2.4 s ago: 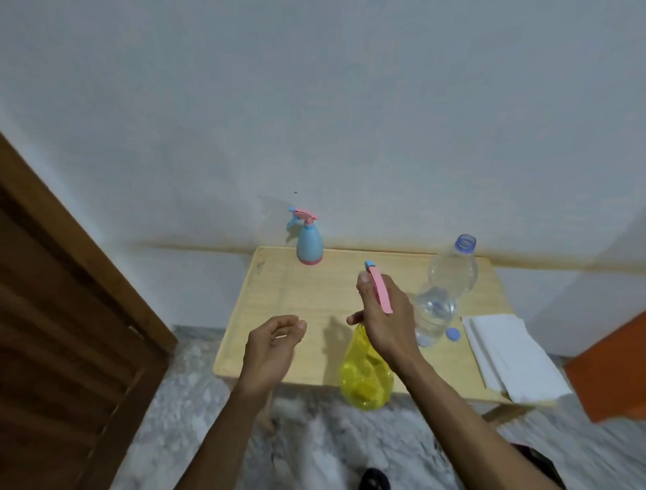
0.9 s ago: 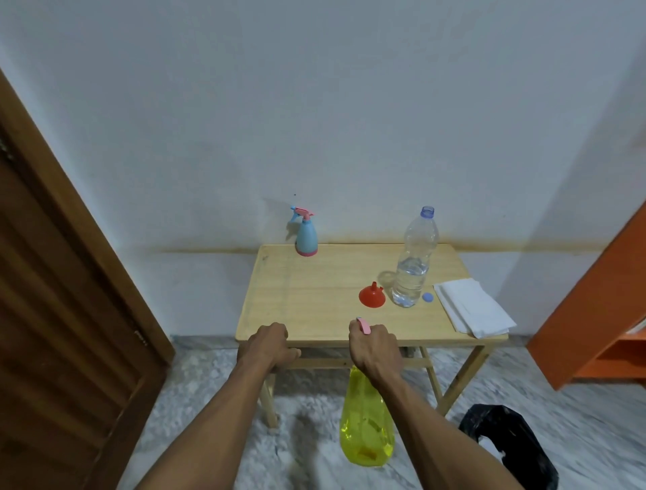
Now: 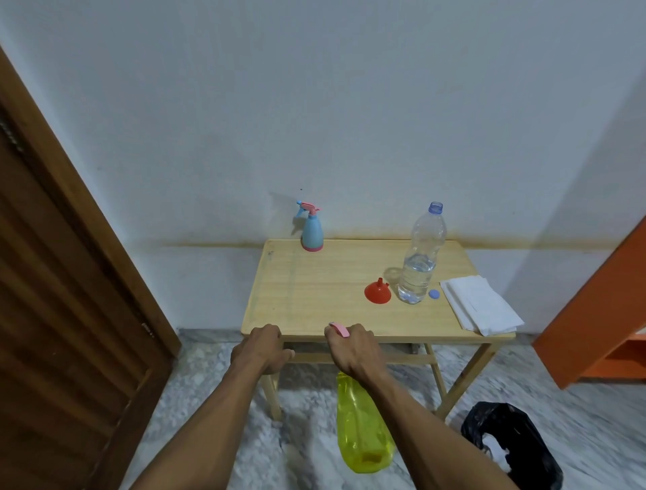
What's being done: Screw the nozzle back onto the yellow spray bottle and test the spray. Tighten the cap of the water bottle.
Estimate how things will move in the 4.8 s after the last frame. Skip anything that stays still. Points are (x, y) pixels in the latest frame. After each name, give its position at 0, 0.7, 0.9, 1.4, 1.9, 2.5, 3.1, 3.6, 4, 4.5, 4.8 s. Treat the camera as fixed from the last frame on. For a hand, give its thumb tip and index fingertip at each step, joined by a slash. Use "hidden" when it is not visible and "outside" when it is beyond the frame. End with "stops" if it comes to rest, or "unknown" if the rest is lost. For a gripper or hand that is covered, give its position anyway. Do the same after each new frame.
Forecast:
yellow spray bottle: (360, 417) (358, 352) (366, 321) (362, 276) (358, 234) (350, 228) stops
left hand: (293, 350)/(278, 338) (328, 323)/(318, 309) (347, 328)/(344, 294) (366, 287)/(359, 262) (373, 236)/(365, 222) (354, 231)/(352, 223) (355, 228)/(349, 221) (349, 236)/(337, 227) (354, 245)/(341, 237) (421, 247)/(395, 233) (446, 227)/(416, 216)
right hand: (330, 324)/(339, 349) (358, 273)/(356, 300) (366, 244)/(364, 271) (355, 216)/(352, 222) (361, 209)/(367, 206) (352, 208)/(356, 205) (351, 215)/(356, 209) (365, 223)/(369, 213) (377, 237)/(375, 228) (449, 278)/(444, 274) (440, 286)/(441, 288)

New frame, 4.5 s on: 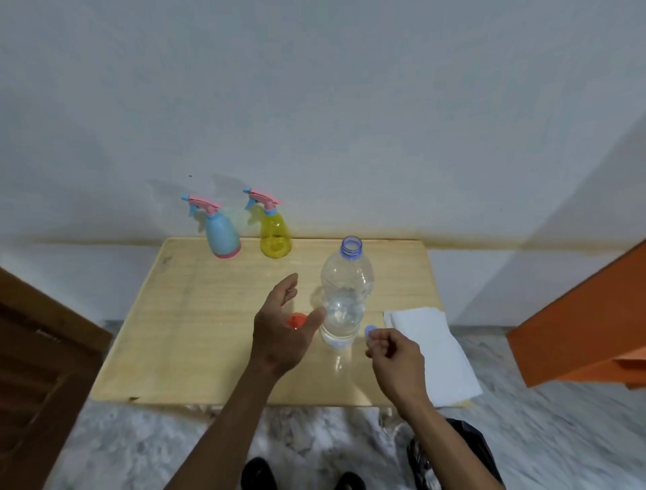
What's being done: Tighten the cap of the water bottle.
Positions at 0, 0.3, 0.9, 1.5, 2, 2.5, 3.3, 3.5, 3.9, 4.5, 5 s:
blue bottle cap: (370, 330) (372, 331) (381, 316) (352, 243) (351, 244) (351, 244) (350, 243) (350, 244) (351, 243) (351, 247) (351, 251)
left hand: (325, 312)/(295, 275) (364, 286)/(327, 250) (364, 286)/(329, 253) (361, 288)/(329, 252) (359, 289)/(327, 253) (358, 290)/(331, 254) (361, 287)/(334, 252) (359, 287)/(331, 250) (360, 287)/(332, 250) (286, 312)/(270, 300) (303, 329)/(296, 313)
right hand: (376, 344)/(368, 340) (374, 334)/(378, 333) (382, 318)/(383, 323) (358, 246)/(348, 228) (351, 250)/(343, 236) (341, 255)/(343, 231) (340, 253)/(350, 244) (345, 251)/(340, 235) (343, 250)/(344, 240) (342, 260)/(352, 239) (320, 286)/(360, 234)

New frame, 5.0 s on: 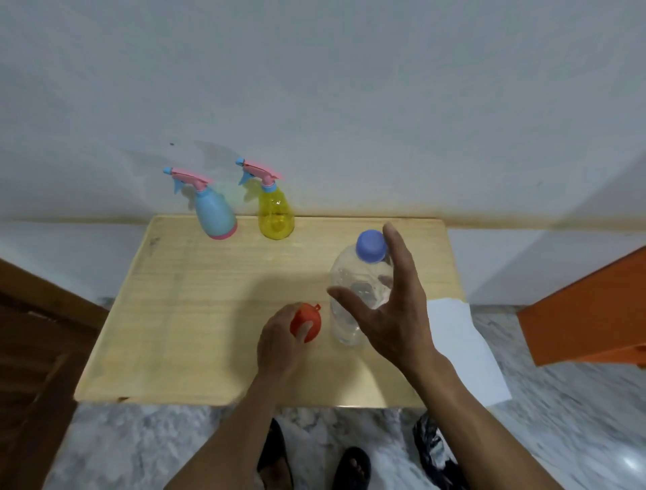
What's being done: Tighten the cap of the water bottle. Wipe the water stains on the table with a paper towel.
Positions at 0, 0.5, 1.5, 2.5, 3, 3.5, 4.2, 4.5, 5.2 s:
clear plastic water bottle: (357, 289) (363, 293) (404, 178) stops
blue bottle cap: (371, 245) (381, 246) (429, 125) (421, 122) stops
red funnel: (307, 321) (304, 326) (346, 223) (337, 232) stops
left hand: (309, 324)/(301, 306) (302, 320)/(295, 308) (344, 224)/(340, 215) (342, 229)/(331, 216) (400, 276)/(395, 264) (441, 343)/(448, 332) (422, 358)/(434, 348) (427, 355)/(436, 350) (466, 337)/(478, 312)
right hand: (332, 289)/(384, 224) (352, 295)/(390, 234) (400, 164)/(442, 112) (388, 174)/(450, 115) (514, 301)/(526, 292) (464, 373)/(476, 375) (449, 382)/(452, 388) (463, 383)/(460, 388) (506, 379)/(510, 375)

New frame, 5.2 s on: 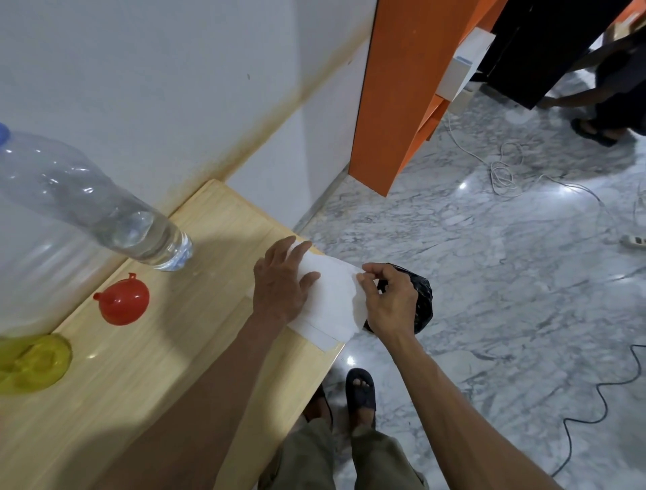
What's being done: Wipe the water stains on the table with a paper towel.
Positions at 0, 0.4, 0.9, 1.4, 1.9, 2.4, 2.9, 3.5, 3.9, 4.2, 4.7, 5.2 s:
white paper towel: (332, 291) (337, 295) (334, 292) (339, 288) (334, 282) (329, 265) (312, 261) (236, 348) (167, 358) (169, 345) (175, 335) (172, 335)
left hand: (315, 271)/(305, 241) (330, 260)/(330, 257) (323, 281)/(319, 271) (331, 313)/(327, 312) (312, 299)/(314, 291) (294, 252)/(292, 250) (273, 247)/(270, 246) (178, 349)/(180, 354) (88, 372)/(94, 365) (117, 348)/(106, 338) (145, 352)/(133, 330) (142, 359)/(121, 334)
right hand: (363, 274)/(363, 267) (368, 266)/(364, 256) (358, 290)/(356, 283) (345, 316)/(354, 310) (348, 308)/(349, 303) (367, 258)/(363, 260) (353, 245)/(371, 230) (263, 315)/(256, 306) (183, 335)/(183, 318) (176, 331)/(180, 313) (167, 344)/(180, 310) (164, 349)/(181, 309)

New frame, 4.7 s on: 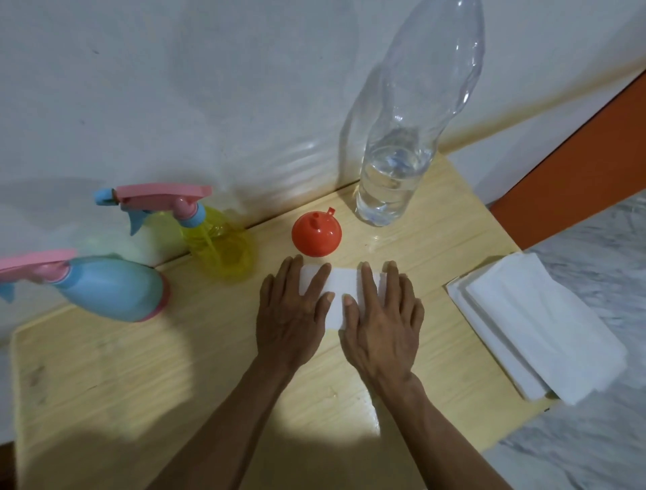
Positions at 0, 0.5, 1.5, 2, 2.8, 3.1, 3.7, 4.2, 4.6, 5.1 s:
white paper towel: (340, 291) (335, 290) (217, 343) (133, 416) (255, 388) (315, 365) (384, 371) (281, 424) (178, 481) outside
left hand: (324, 294)/(318, 265) (320, 299)/(305, 264) (201, 357)/(196, 325) (120, 436)/(104, 406) (270, 426)/(238, 409) (322, 398)/(291, 379) (367, 388)/(351, 352) (256, 446)/(252, 400) outside/(150, 466) outside
right hand: (353, 297)/(371, 268) (348, 300)/(375, 268) (222, 351)/(239, 309) (142, 414)/(136, 367) (275, 381)/(247, 353) (338, 359)/(314, 327) (411, 402)/(410, 355) (295, 463)/(309, 410) outside/(205, 446) outside/(199, 475)

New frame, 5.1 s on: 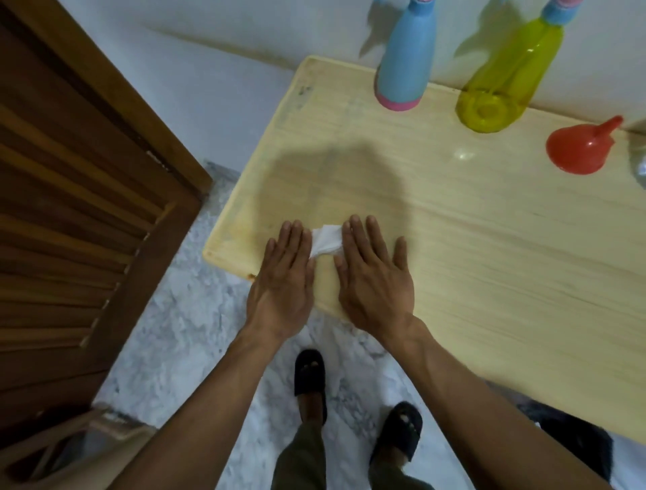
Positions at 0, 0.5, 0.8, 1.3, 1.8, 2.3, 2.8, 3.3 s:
white paper towel: (326, 239) (391, 277) (463, 303) (588, 373) outside outside outside outside
left hand: (310, 259)/(302, 234) (378, 300)/(356, 272) (452, 331)/(430, 298) (570, 398)/(551, 357) outside/(640, 489) outside outside outside
right hand: (344, 257)/(351, 227) (414, 298)/(412, 262) (489, 333)/(482, 287) (612, 420)/(605, 369) outside/(623, 487) outside unknown

